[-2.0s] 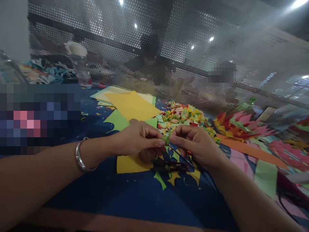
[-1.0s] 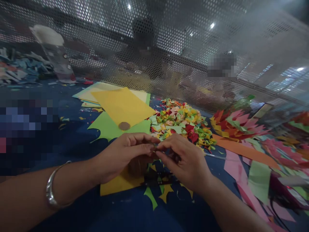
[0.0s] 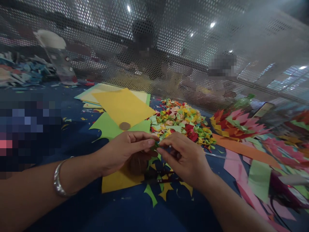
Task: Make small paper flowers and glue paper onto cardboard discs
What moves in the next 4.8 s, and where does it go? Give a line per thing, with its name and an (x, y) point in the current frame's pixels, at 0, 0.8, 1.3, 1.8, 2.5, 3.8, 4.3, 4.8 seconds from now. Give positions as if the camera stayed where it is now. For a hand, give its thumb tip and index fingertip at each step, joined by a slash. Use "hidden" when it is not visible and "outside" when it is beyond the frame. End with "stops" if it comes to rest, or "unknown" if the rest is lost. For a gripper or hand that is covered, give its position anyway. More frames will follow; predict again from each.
blue hot glue gun: (181, 155) (181, 155) (181, 155) (206, 142) (220, 146) (195, 163) (198, 160) (196, 154)
small green paper petal: (156, 145) (150, 137) (148, 133) (147, 131) (152, 138) (153, 143) (150, 140) (141, 132)
left hand: (157, 142)/(159, 140) (151, 136)/(154, 134) (149, 134)/(152, 133) (148, 133)/(147, 136) (150, 137)/(149, 140) (153, 143)/(151, 147) (150, 139)/(147, 142) (143, 131)/(139, 136)
right hand: (161, 150)/(160, 149) (178, 139)/(181, 144) (188, 161)/(196, 165) (214, 145)/(209, 157) (226, 149)/(219, 156) (187, 180)/(187, 170) (186, 170)/(183, 164) unknown

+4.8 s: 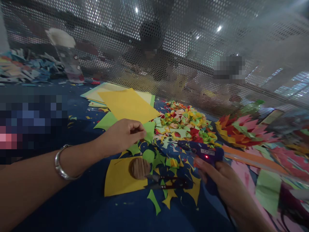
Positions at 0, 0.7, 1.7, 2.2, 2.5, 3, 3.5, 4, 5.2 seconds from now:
blue hot glue gun: (201, 161) (199, 153) (192, 156) stops
small green paper petal: (146, 135) hidden (137, 146) stops
small green paper petal: (148, 156) (148, 156) (167, 170) (170, 182) (170, 185) (170, 184) (171, 183) (171, 184) (172, 188)
left hand: (148, 134)/(143, 138) (146, 153)/(150, 149) (169, 167)/(165, 166) (175, 185)/(172, 199) (165, 195)/(168, 205) (161, 191)/(167, 204) (162, 190)/(168, 202) (161, 187)/(167, 198) (161, 193)/(160, 195)

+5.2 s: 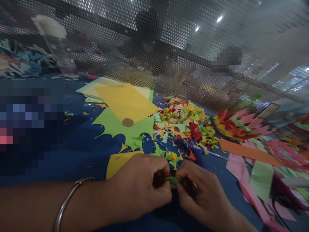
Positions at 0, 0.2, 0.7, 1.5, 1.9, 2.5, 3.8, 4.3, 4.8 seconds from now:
small green paper petal: (172, 180) (173, 176) (172, 180) (170, 167) (173, 174) (172, 174) (172, 173) stops
left hand: (162, 185)/(161, 186) (159, 178)/(158, 179) (172, 183)/(169, 182) (176, 168)/(171, 168) (177, 174)/(173, 178) (173, 179)/(171, 184) (181, 184)/(178, 180) (170, 176)/(172, 180) (166, 177)/(168, 182)
right hand: (183, 184)/(184, 191) (185, 183)/(187, 189) (182, 180)/(183, 188) (178, 180)/(173, 179) (182, 178)/(179, 183) (179, 177)/(177, 181) (179, 174)/(179, 181) (175, 173)/(176, 174) (174, 174)/(175, 175)

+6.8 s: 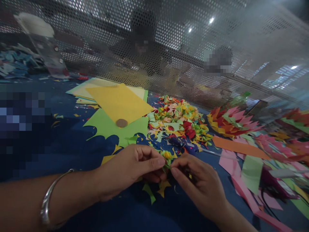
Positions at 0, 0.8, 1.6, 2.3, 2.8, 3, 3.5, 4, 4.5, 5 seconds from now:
blue hot glue gun: (185, 147) (185, 147) (204, 142) (227, 146) (202, 160) (200, 162) (198, 166) (197, 166) (198, 164) (200, 155)
small green paper petal: (167, 164) (156, 143) (147, 134) (155, 142) (155, 143) stops
left hand: (169, 162)/(165, 169) (156, 140)/(153, 146) (147, 130)/(146, 133) (156, 139)/(152, 143) (155, 141)/(153, 144) (155, 143)/(154, 147) (155, 144)/(153, 149) (155, 143)/(153, 149) (155, 142)/(153, 147) (154, 141)/(153, 142)
right hand: (173, 169)/(172, 175) (188, 155)/(194, 160) (208, 149)/(206, 150) (237, 151)/(225, 152) (191, 175)/(190, 169) (187, 175)/(186, 166) (187, 184)/(186, 173) (185, 181)/(184, 177) (187, 181)/(186, 175) (188, 165)/(192, 179)

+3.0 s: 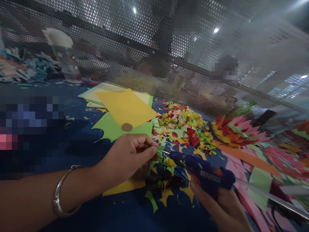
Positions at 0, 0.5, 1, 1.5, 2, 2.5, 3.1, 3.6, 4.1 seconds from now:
blue hot glue gun: (205, 172) (202, 175) (201, 176) (202, 174) (205, 164) (197, 156) hidden hidden hidden
small green paper petal: hidden hidden hidden hidden hidden hidden hidden (137, 137) (147, 144)
small green paper petal: (159, 151) (161, 152) (161, 152) (159, 150) (158, 152) (156, 147) (163, 162) (165, 146) (158, 153)
left hand: (160, 150)/(158, 153) (160, 150)/(158, 155) (160, 150)/(158, 155) (160, 149)/(158, 154) (159, 148)/(158, 148) (157, 147)/(155, 150) (159, 168)/(159, 171) (138, 138)/(139, 136) (147, 144)/(145, 146)
right hand: (191, 184)/(190, 175) (190, 194)/(189, 182) (189, 191)/(188, 186) (191, 190)/(189, 184) (192, 174)/(196, 189) (195, 159)/(201, 177) (166, 167)/(164, 167) (170, 149)/(168, 153) (164, 155)/(160, 155)

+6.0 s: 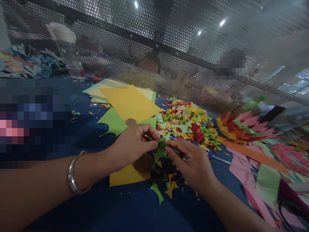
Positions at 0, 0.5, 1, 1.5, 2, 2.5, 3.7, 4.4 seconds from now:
left hand: (160, 145)/(157, 141) (158, 145)/(156, 140) (160, 144)/(156, 139) (162, 142)/(158, 133) (163, 147)/(160, 131) (165, 147)/(161, 133) (161, 148)/(156, 140) (162, 144)/(158, 142)
right hand: (168, 148)/(163, 145) (166, 149)/(162, 144) (166, 151)/(163, 145) (167, 151)/(164, 145) (169, 148)/(166, 149) (170, 148)/(168, 152) stops

